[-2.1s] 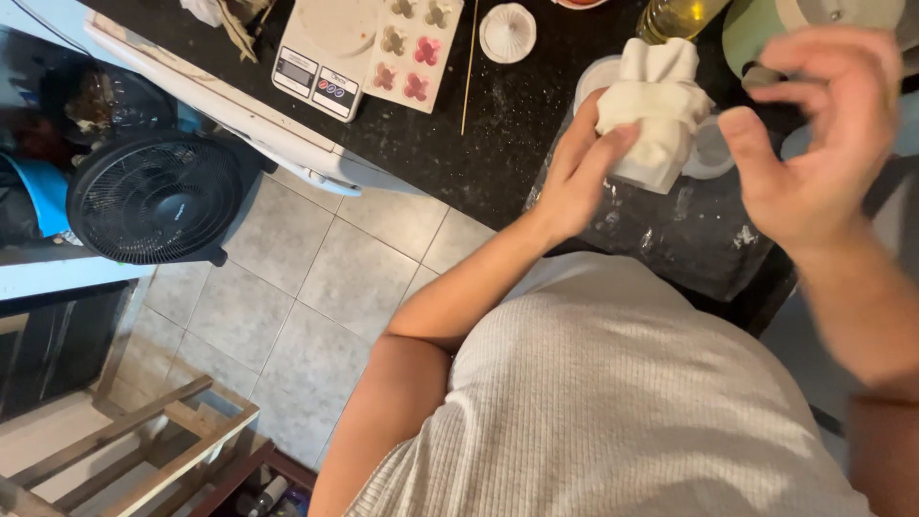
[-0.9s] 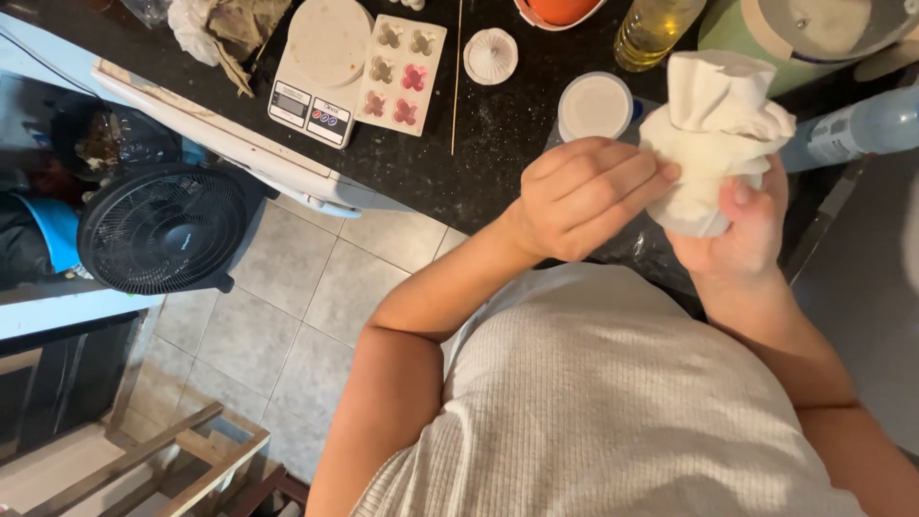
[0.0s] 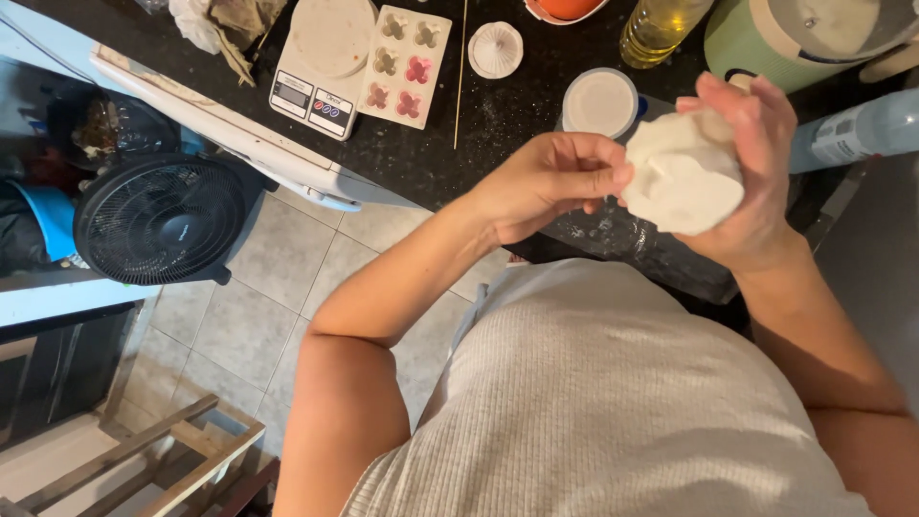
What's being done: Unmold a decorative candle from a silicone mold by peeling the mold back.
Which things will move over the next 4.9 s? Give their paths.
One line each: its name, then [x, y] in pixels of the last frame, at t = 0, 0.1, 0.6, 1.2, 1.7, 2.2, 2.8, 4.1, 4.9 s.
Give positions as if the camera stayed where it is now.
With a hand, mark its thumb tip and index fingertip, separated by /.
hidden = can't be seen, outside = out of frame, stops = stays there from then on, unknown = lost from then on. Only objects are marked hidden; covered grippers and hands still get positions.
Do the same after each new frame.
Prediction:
white silicone mold with candle inside: [684, 172] [690, 175] [686, 157] [677, 127] [692, 136] [700, 127] [705, 119] [711, 153] [689, 207]
left hand: [625, 178]/[626, 173] [635, 180]/[628, 180] [623, 163]/[613, 162] [618, 131]/[635, 108] [640, 118]/[626, 132] [634, 97]/[633, 109] [635, 83]/[617, 113] [646, 124]/[617, 142] [641, 221]/[600, 205]
right hand: [627, 196]/[718, 97] [642, 189]/[747, 110] [740, 168]/[750, 129] [736, 126]/[757, 130] [752, 121]/[759, 118] [739, 115]/[765, 106] [777, 116]/[779, 109] [784, 152]/[772, 120] [739, 257]/[727, 227]

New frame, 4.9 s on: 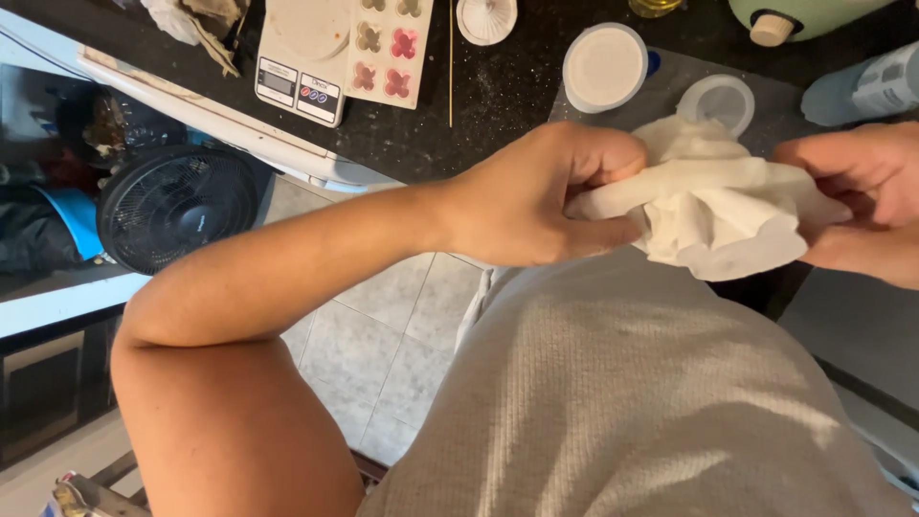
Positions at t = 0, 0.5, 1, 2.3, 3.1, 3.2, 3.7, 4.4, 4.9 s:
white silicone mold with candle inside: [707, 198] [687, 179] [695, 204] [684, 126] [661, 126] [644, 133] [662, 154] [658, 154] [661, 145]
left hand: [648, 227]/[599, 213] [628, 198]/[609, 188] [619, 229]/[610, 215] [702, 199]/[677, 56] [664, 186]/[645, 63] [642, 174]/[644, 83] [654, 180]/[689, 123] [668, 201]/[673, 119] [664, 160]/[622, 117]
right hand: [766, 244]/[754, 210] [719, 223]/[761, 220] [796, 221]/[732, 181] [763, 147]/[725, 154] [712, 131]/[732, 127] [717, 122]/[758, 125] [702, 143]/[717, 151] [694, 156]/[705, 144] [695, 124]/[708, 128]

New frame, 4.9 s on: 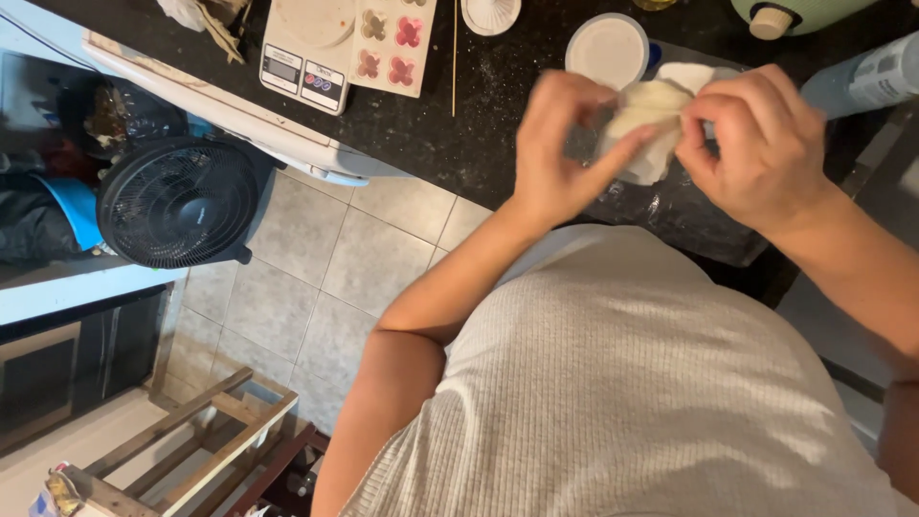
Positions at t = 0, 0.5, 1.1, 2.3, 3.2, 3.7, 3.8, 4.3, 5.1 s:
white silicone mold with candle inside: [653, 122] [650, 116] [677, 95] [726, 65] [756, 86] [768, 130] [772, 131] [790, 167] [747, 118]
left hand: [656, 135]/[616, 93] [641, 108]/[644, 106] [658, 94]/[664, 82] [685, 88]/[693, 69] [684, 126]/[690, 110] [713, 153]/[725, 123] [705, 155]/[727, 140] [685, 230]/[722, 213] [719, 154]/[719, 132]
right hand: [686, 102]/[699, 107] [672, 82]/[667, 101] [685, 71]/[745, 14] [724, 47]/[781, 36] [793, 59]/[786, 39] [760, 111]/[836, 74] [769, 113]/[848, 79] [801, 153]/[870, 132] [741, 121]/[825, 75]

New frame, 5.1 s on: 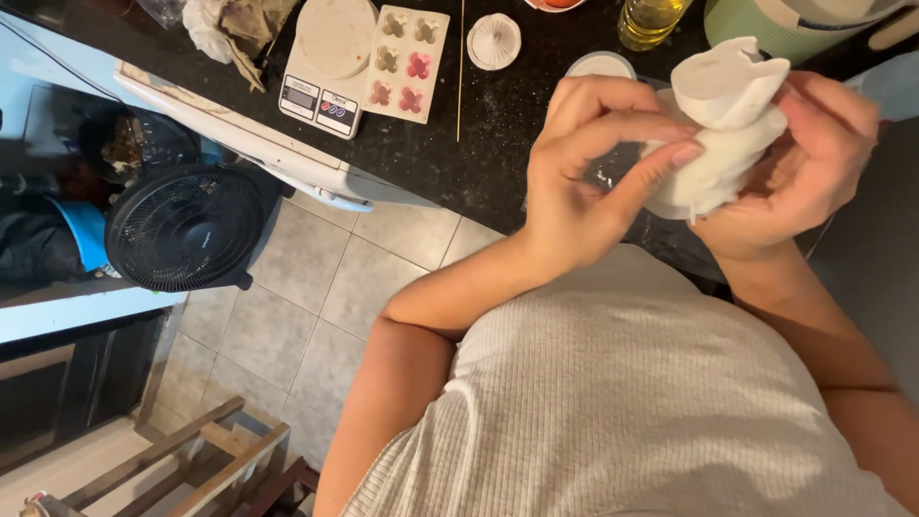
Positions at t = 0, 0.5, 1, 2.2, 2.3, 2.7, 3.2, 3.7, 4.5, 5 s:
white silicone mold with candle inside: [715, 129] [769, 113] [656, 119] [657, 112] [659, 115] [664, 113] [673, 123] [687, 107] [675, 108] [679, 126]
left hand: [692, 159]/[691, 139] [692, 206]/[688, 191] [690, 173]/[695, 104] [675, 170]/[648, 59] [672, 174]/[648, 59] [676, 170]/[645, 57] [692, 187]/[679, 110] [709, 144]/[694, 104] [693, 134]/[664, 91] [673, 154]/[670, 98]
right hand: [710, 133]/[779, 94] [801, 82]/[861, 61] [688, 186]/[728, 71] [667, 142]/[696, 131] [669, 146]/[701, 138] [696, 141]/[706, 144] [697, 139]/[720, 122] [743, 94]/[733, 104] [724, 108]/[722, 117] [670, 165]/[735, 151]

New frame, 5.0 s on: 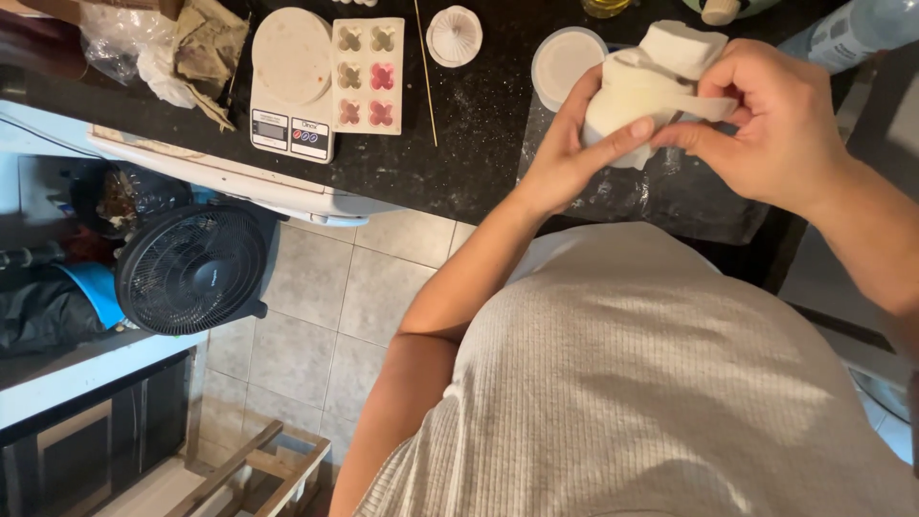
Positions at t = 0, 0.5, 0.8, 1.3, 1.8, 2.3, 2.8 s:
white silicone mold with candle inside: [649, 93] [635, 96] [671, 105] [691, 109] [729, 64] [715, 76] [711, 105]
left hand: [647, 125]/[635, 64] [639, 137]/[608, 68] [607, 110]/[618, 87] [641, 116]/[628, 94] [663, 101]/[650, 79] [665, 117]/[664, 79] [681, 113]/[671, 54]
right hand: [648, 135]/[713, 110] [636, 132]/[695, 142] [690, 149]/[738, 119] [744, 132]/[766, 101] [831, 48]/[703, 1] [801, 83]/[717, 15] [753, 157]/[771, 73]

